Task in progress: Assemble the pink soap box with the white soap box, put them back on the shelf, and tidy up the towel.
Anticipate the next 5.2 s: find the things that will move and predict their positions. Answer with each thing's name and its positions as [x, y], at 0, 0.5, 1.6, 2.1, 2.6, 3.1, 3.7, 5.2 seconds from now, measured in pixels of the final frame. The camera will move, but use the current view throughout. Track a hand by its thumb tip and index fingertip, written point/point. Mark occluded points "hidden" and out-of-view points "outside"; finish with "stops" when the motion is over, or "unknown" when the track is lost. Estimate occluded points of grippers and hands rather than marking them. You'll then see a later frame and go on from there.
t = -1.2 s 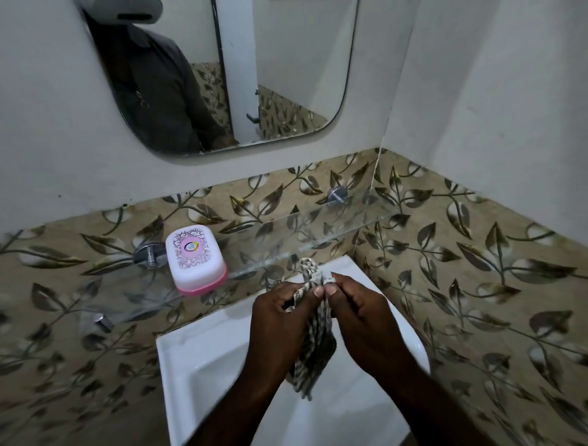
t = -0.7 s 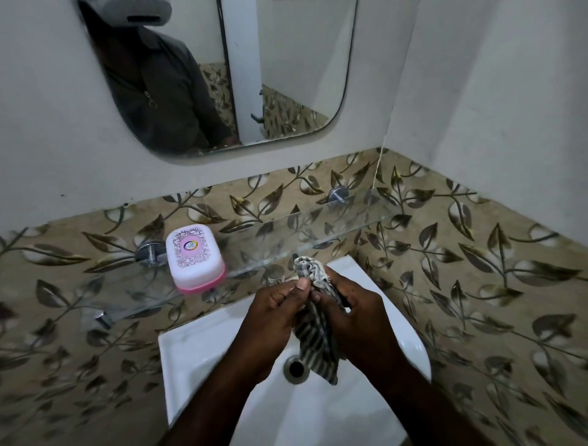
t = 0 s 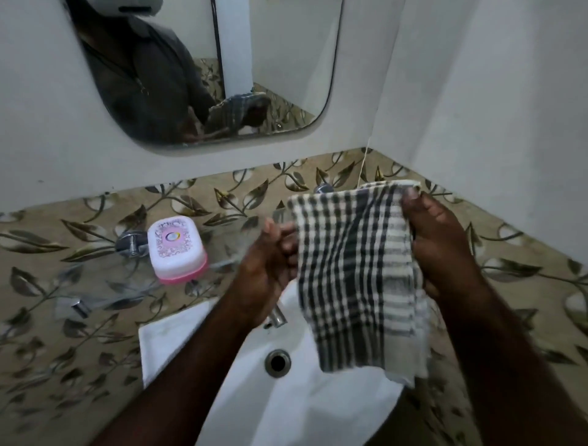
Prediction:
black and white checkered towel: [358, 280] [349, 315] [327, 309] [335, 306] [340, 310] [334, 312] [330, 326] [348, 297]
left hand: [280, 222]/[308, 230] [331, 321]/[338, 314] [302, 279]/[316, 274] [287, 272]/[311, 272] [297, 270]/[323, 285] [306, 286]/[319, 288] [317, 287]/[341, 297] [340, 304]/[336, 300]
right hand: [408, 189]/[378, 194] [365, 325]/[355, 305] [350, 290]/[342, 287] [351, 287]/[341, 286] [367, 281]/[352, 278] [388, 276]/[345, 281] [322, 293]/[314, 291] [355, 286]/[345, 278]

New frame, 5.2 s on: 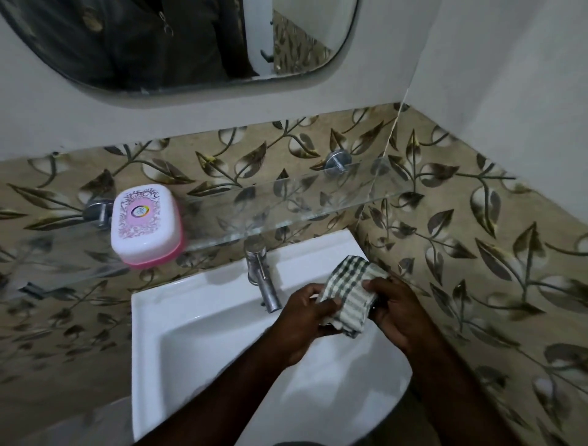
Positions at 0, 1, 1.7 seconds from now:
black and white checkered towel: [352, 292] [331, 247] [338, 247]
left hand: [340, 301]/[338, 294] [324, 277]/[319, 247] [320, 281]/[314, 246]
right hand: [363, 280]/[352, 269] [329, 257]/[334, 245] [324, 272]/[328, 264]

